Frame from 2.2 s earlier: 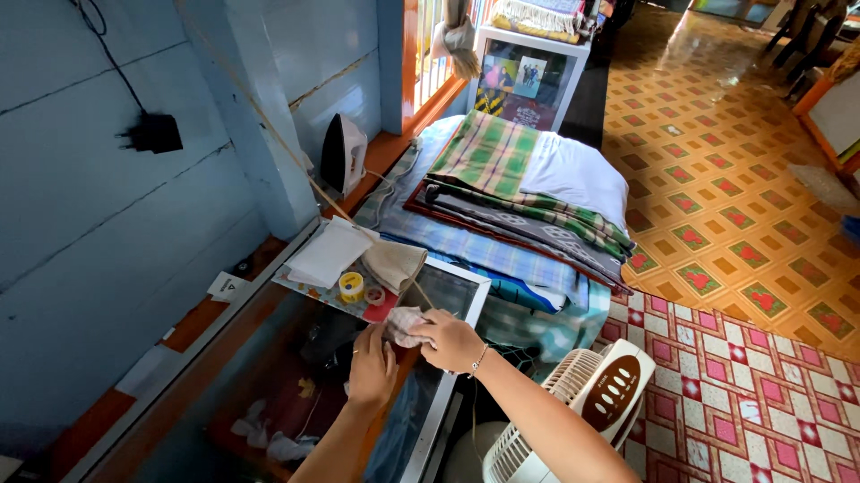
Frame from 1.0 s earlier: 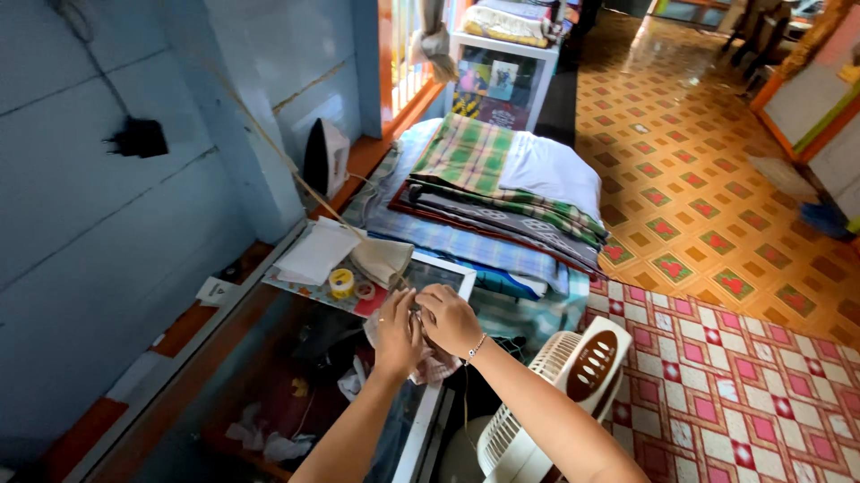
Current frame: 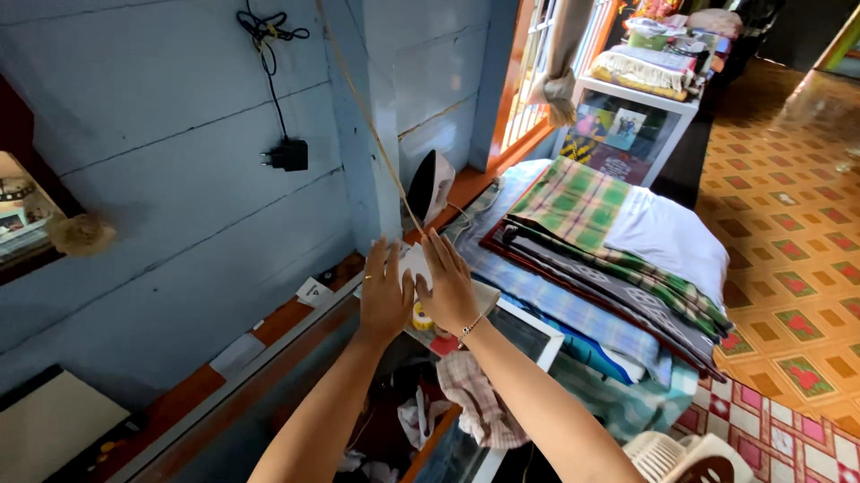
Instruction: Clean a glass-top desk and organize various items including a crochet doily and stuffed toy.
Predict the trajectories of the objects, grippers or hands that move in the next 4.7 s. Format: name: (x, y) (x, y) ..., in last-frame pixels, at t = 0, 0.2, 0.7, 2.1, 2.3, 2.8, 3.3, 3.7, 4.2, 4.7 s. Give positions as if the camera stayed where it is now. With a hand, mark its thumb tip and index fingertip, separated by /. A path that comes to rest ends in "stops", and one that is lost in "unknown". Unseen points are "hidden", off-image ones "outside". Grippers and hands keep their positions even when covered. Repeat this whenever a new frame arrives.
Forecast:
beige power cord with plug: (398, 188) (398, 188) (398, 188) (345, 26) (350, 12) (390, 7) (422, 100) (457, 154) (515, 199) (607, 262)
left hand: (408, 270)/(396, 242) (404, 244)/(392, 215) (397, 185)/(381, 160) (335, 41)/(328, 38) (347, 30)/(344, 18) (387, 30)/(385, 18) (425, 122)/(424, 111) (459, 171)/(457, 161) (516, 214)/(516, 205) (613, 279)/(607, 267)
right hand: (420, 278)/(427, 236) (416, 248)/(422, 210) (413, 187)/(416, 150) (344, 42)/(340, 41) (351, 32)/(346, 36) (393, 29)/(384, 40) (431, 122)/(429, 124) (467, 165)/(462, 167) (521, 210)/(518, 213) (618, 283)/(609, 282)

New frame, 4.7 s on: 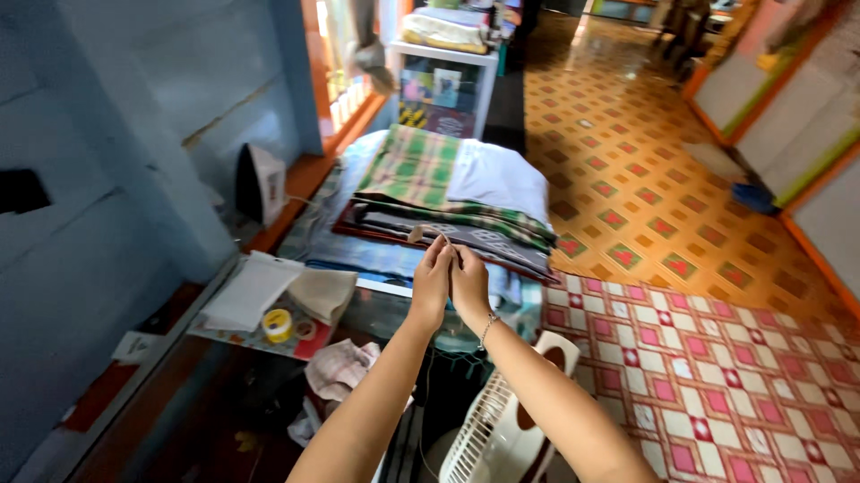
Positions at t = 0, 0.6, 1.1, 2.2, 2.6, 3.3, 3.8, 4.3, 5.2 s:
beige power cord with plug: (435, 233) (546, 303) (568, 344) (557, 349) (558, 348) (560, 325) (561, 328) (553, 324) (516, 306)
white electric fan with brown panel: (508, 423) (508, 423) (508, 423) (511, 422) (511, 410) (520, 393) (519, 401) (520, 405) (531, 354)
left hand: (446, 247)/(442, 236) (521, 314)/(531, 306) (558, 356)/(559, 339) (549, 342)/(528, 325) (548, 338)/(530, 329) (551, 319)/(538, 312) (553, 322)/(534, 314) (552, 332)/(533, 315) (367, 321)/(360, 306)
right hand: (449, 250)/(444, 251) (548, 310)/(539, 305) (574, 342)/(568, 348) (561, 351)/(554, 358) (553, 339)/(543, 343) (556, 315)/(549, 325) (559, 318)/(552, 329) (555, 330)/(566, 340) (394, 340)/(395, 315)

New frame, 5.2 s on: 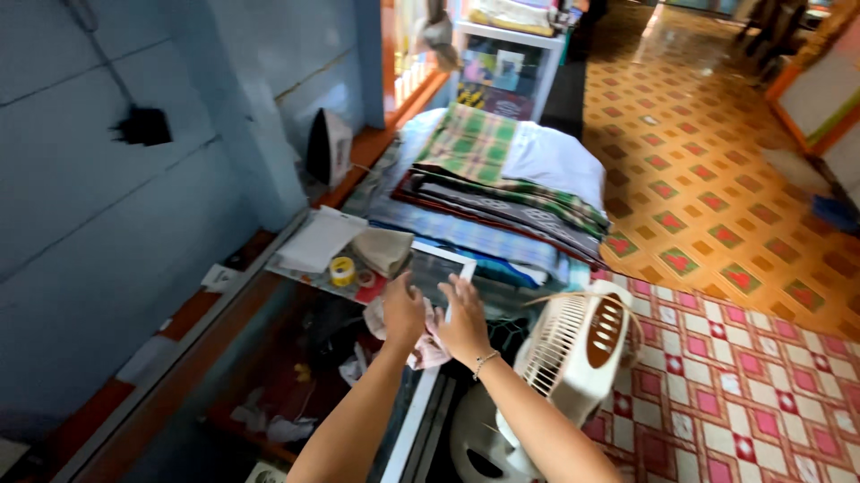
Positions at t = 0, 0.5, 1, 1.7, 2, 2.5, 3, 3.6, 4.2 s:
pink plaid cloth: (422, 338) (386, 307) (370, 316) (429, 256) (429, 280) (437, 278) stops
white plastic pouch: (317, 241) (317, 241) (317, 241) (317, 241) (317, 241) (311, 234) (318, 231) (368, 236) (384, 307)
left hand: (413, 288)/(407, 273) (348, 300)/(341, 289) (340, 313)/(327, 293) (347, 313)/(331, 296) (319, 290)/(314, 283) (308, 262)/(291, 268) (307, 255)/(295, 251) (346, 283)/(345, 279) (347, 310)/(355, 311)
right hand: (440, 309)/(443, 284) (387, 341)/(380, 319) (368, 349)/(363, 339) (428, 282)/(424, 262) (373, 280)/(374, 262) (344, 236)/(338, 239) (342, 237)/(337, 239) (386, 247)/(390, 247) (400, 315)/(395, 308)

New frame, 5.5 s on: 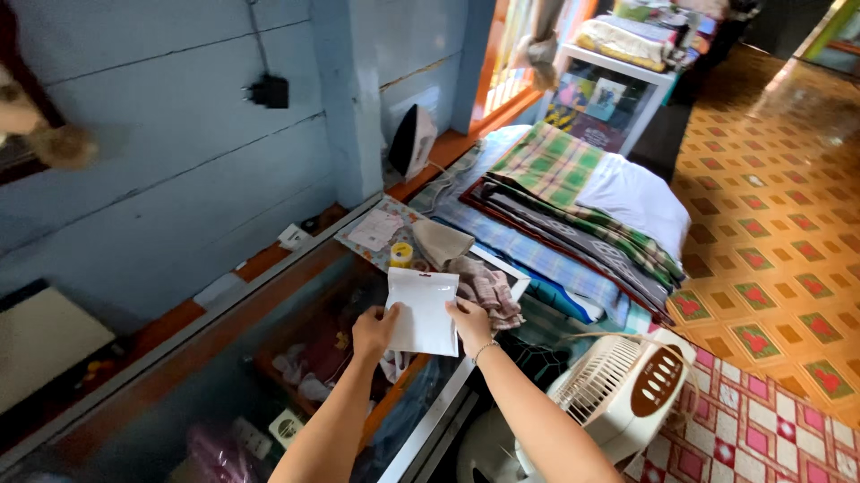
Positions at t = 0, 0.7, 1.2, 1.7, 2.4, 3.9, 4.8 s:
white plastic pouch: (422, 311) (322, 342) (168, 433) outside outside outside outside
left hand: (398, 305)/(387, 315) (290, 351)/(283, 364) (104, 468)/(106, 475) outside outside outside outside
right hand: (447, 303)/(446, 297) (347, 324)/(347, 318) (200, 402)/(198, 395) outside outside outside outside

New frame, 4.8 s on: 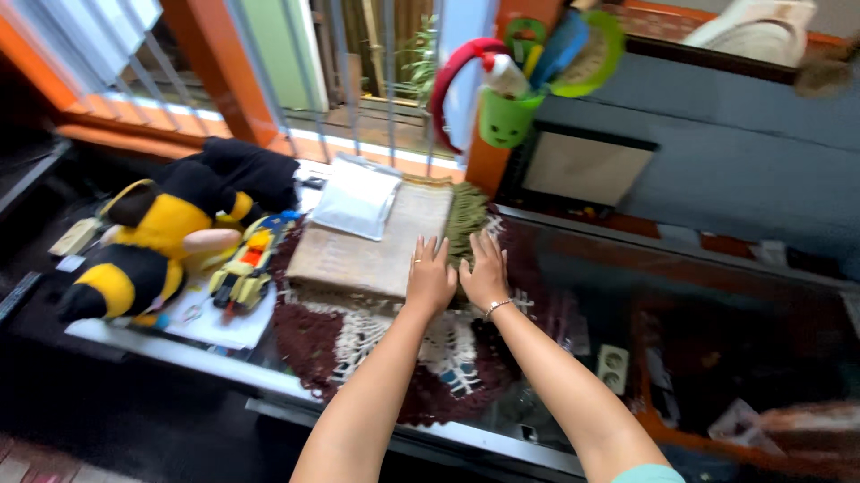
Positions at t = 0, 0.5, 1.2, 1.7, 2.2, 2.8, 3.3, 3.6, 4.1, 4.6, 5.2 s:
colorful patterned book: outside outside outside outside outside outside outside outside outside outside (826, 332)
small yellow jar: outside outside outside outside outside outside outside outside outside outside (810, 338)
small tape roll: outside outside outside outside outside outside outside outside outside outside (809, 368)
left hand: (450, 269)/(444, 240) (558, 294)/(559, 261) (734, 361)/(747, 333) (830, 400)/(838, 376) outside outside outside/(851, 391) outside/(849, 379) (838, 389)/(829, 371) (824, 371)/(809, 355) (737, 348)/(736, 331)
right hand: (463, 262)/(474, 234) (571, 290)/(588, 265) (751, 370)/(778, 350) (857, 418)/outside outside outside outside outside outside outside outside

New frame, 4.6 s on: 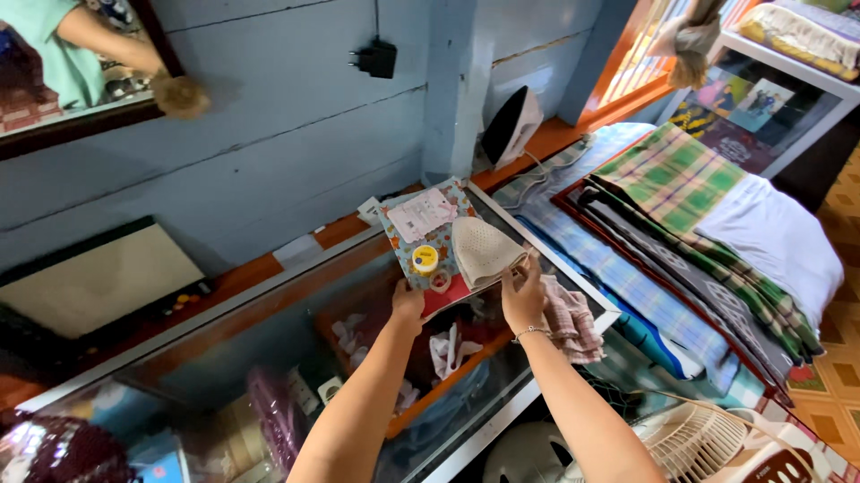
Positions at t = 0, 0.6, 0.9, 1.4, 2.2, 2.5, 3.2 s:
colorful patterned book: (439, 243) (388, 268) (355, 288) (273, 327) (61, 449) (53, 459) outside
small yellow jar: (425, 260) (372, 289) (333, 312) (245, 355) outside outside outside
small tape roll: (439, 282) (387, 312) (352, 334) (267, 383) outside outside outside
cream knit cap: (482, 251) (427, 280) (391, 298) (313, 336) (116, 454) (109, 461) outside
left hand: (422, 285)/(415, 277) (369, 316)/(365, 299) (337, 337)/(331, 320) (257, 380)/(250, 362) outside outside (209, 443)/(198, 410)
right hand: (506, 269)/(530, 253) (452, 281)/(464, 268) (417, 300)/(431, 275) (342, 331)/(345, 307) (151, 438)/(164, 406) (147, 446)/(161, 416) (257, 416)/(257, 386)

